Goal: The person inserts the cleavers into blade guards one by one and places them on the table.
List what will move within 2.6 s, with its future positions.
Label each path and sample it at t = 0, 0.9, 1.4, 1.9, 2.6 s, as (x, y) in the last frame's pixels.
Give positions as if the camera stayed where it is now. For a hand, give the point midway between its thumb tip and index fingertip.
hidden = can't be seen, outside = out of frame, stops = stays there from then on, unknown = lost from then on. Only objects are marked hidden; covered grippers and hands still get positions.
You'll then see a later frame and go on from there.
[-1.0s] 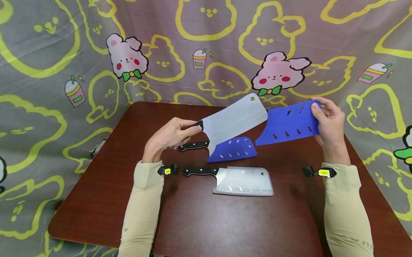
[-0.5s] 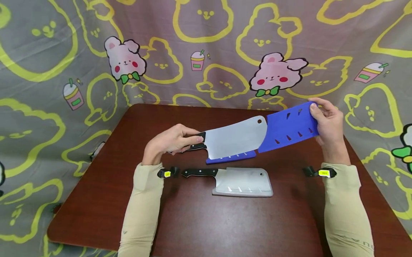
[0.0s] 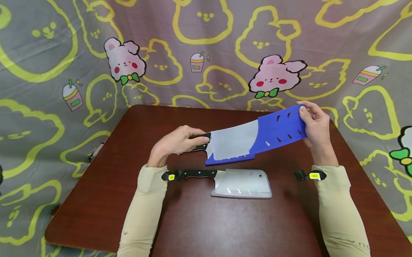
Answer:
black-handled steel cleaver: (230, 141) (239, 142) (241, 144) (240, 146) (225, 132)
blue plastic blade guard: (280, 129) (254, 138) (255, 142) (252, 146) (234, 132)
left hand: (206, 144) (216, 144) (219, 147) (218, 149) (207, 132)
right hand: (299, 105) (271, 114) (264, 123) (260, 130) (251, 121)

